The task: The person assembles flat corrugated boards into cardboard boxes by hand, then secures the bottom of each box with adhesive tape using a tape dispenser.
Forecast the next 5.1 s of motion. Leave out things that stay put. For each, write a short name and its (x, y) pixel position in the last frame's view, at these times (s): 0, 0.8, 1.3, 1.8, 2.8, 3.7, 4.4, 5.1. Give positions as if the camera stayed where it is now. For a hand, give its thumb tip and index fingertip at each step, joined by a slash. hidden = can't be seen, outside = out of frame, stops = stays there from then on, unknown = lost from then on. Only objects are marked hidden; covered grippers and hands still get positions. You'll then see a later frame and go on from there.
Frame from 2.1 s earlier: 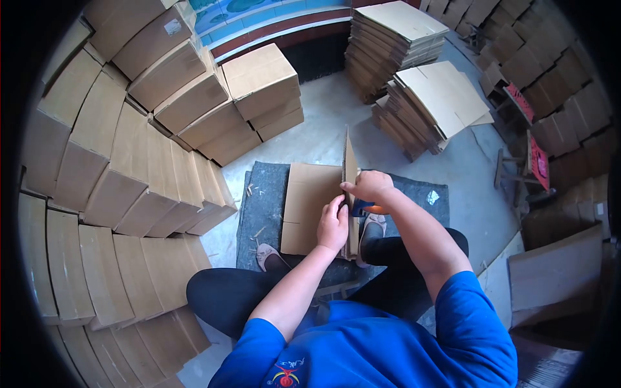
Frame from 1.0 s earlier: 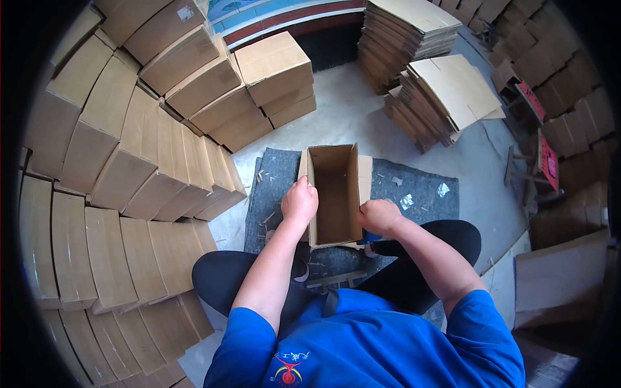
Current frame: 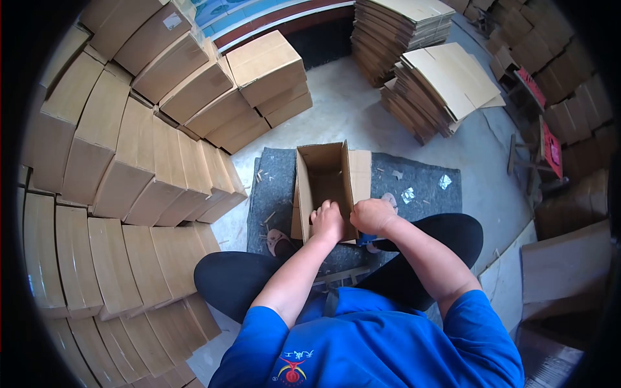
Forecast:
blue and orange tape dispenser: (367, 239) (368, 238) (379, 221) (367, 179) (359, 175) (358, 175) (363, 164) (358, 156)
left hand: (336, 208)/(335, 202) (333, 186)/(328, 169) (332, 196)/(307, 185) (331, 201)/(320, 181) (333, 237)/(323, 186) (324, 235)/(325, 189) (327, 203)/(325, 191) (312, 138)/(332, 148)
right hand: (353, 214)/(362, 219) (356, 214)/(361, 219) (342, 225)/(344, 226) (343, 158)/(356, 156) (333, 167)/(343, 159) (334, 167)/(341, 155) (354, 161)/(361, 149) (371, 151)/(374, 146)

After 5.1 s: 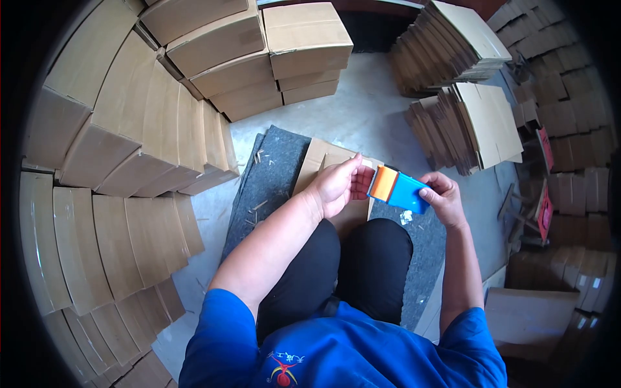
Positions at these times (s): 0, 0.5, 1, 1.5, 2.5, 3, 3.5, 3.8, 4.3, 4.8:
brown cardboard box: (344, 199) (344, 199) (344, 199) (346, 186) (349, 189) (343, 192) (343, 205) stops
blue and orange tape dispenser: (399, 189) (392, 181) (387, 176) (387, 177) (396, 180) (401, 182) (406, 184) (441, 207) (407, 249) (394, 251)
left hand: (357, 153)/(375, 172) (317, 162)/(318, 162) (317, 162)/(316, 165) (328, 154)/(324, 145) (354, 159)/(347, 159) (317, 143)/(321, 149) (319, 155)/(314, 152) (397, 159)/(409, 181) (369, 228)/(377, 225) (312, 228)/(310, 229)
right hand: (417, 191)/(419, 184) (398, 174)/(407, 178) (393, 169)/(401, 172) (395, 171)/(401, 176) (397, 179)/(411, 179) (370, 190)/(369, 169) (417, 180)/(420, 182) (464, 207)/(462, 200) (428, 246)/(426, 241) (397, 251)/(409, 249)

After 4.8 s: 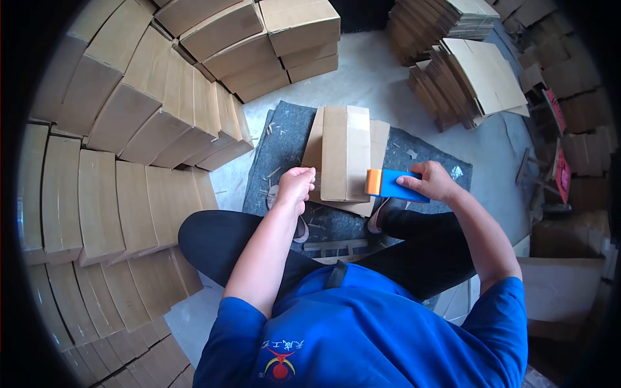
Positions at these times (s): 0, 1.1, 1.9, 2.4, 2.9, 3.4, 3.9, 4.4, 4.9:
brown cardboard box: (345, 154) (346, 154) (343, 154) (347, 150) (355, 147) (358, 154) (351, 148) stops
blue and orange tape dispenser: (396, 184) (392, 185) (364, 223) (349, 242) (381, 212) (422, 165) (387, 160) (372, 172) (368, 146)
left hand: (314, 170)/(314, 173) (364, 201)/(349, 165) (363, 200)/(348, 165) (354, 173)/(350, 158) (326, 113)/(314, 110) (312, 143)/(307, 153) (333, 133)/(360, 144) (338, 160)/(343, 162) (299, 136)/(297, 139)
right hand: (398, 181)/(413, 184) (396, 181)/(408, 184) (372, 199)/(373, 184) (349, 236)/(352, 226) (381, 199)/(388, 192) (424, 156)/(433, 154) (401, 157)/(401, 147) (380, 165)/(387, 161) (370, 138)/(383, 135)

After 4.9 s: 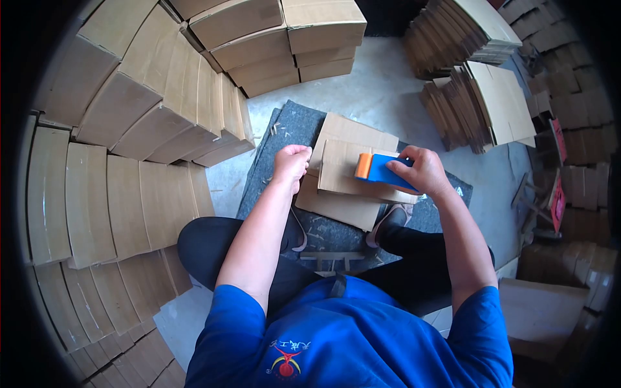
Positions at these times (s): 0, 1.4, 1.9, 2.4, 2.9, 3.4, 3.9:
brown cardboard box: (364, 173) (354, 175) (357, 173) (361, 171) (370, 177) (376, 173) (379, 173)
blue and orange tape dispenser: (385, 170) (381, 168) (381, 168) (381, 168) (380, 166) (416, 172) (430, 180)
left hand: (312, 149)/(310, 150) (310, 156)/(309, 157) (307, 169)/(292, 171) (317, 148)/(331, 163) (342, 152)/(336, 134) (348, 155)/(330, 133) (350, 157)/(334, 134)
right hand: (390, 164)/(402, 161) (326, 192)/(322, 182) (325, 192)/(319, 181) (328, 196)/(319, 184) (393, 155)/(399, 145) (426, 165)/(439, 171) (443, 175)/(452, 181)

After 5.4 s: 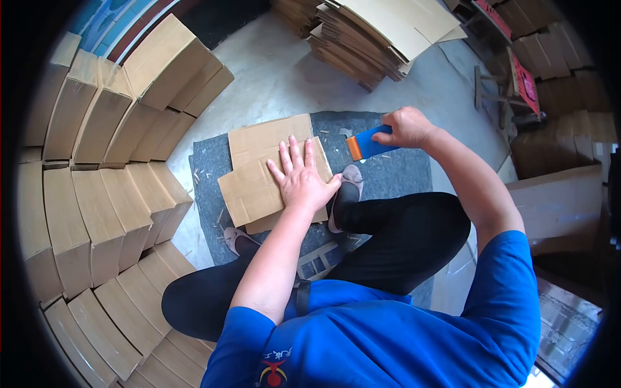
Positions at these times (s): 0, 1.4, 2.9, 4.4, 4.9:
brown cardboard box: (275, 181) (274, 179) (144, 54) (135, 49) (138, 48)
blue and orange tape dispenser: (372, 143) (371, 160) (192, 24) (185, 71) (192, 38)
left hand: (335, 176)/(306, 139) (258, 204)/(228, 190) (175, 90)/(158, 78) (184, 126)/(181, 118) (206, 129)/(208, 123)
right hand: (376, 139)/(392, 132) (341, 172)/(319, 147) (179, 13)/(185, 9) (172, 58)/(160, 29) (157, 32)/(145, 19)

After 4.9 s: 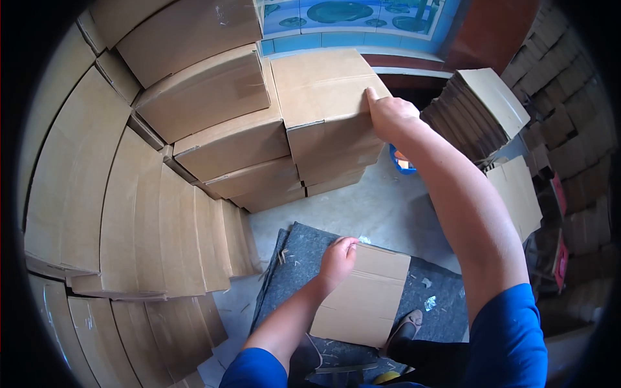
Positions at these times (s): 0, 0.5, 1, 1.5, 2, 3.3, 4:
blue and orange tape dispenser: (403, 159) (414, 228) (448, 346) (451, 332) (399, 358) hidden hidden
brown cardboard box: (362, 294) (362, 294) (367, 301) (401, 326) (393, 363) (393, 345) (387, 334)
left hand: (353, 247)/(356, 241) (324, 290)/(319, 285) (332, 313)/(321, 306) (363, 327)/(361, 330) (382, 360)/(377, 346) (373, 321)/(363, 313) (387, 348)/(379, 338)
right hand: (383, 122)/(371, 87) (418, 217)/(411, 176) (459, 335)/(462, 313) (454, 330)/(449, 325) (387, 351)/(402, 346) (407, 347)/(410, 340) (404, 345)/(410, 339)

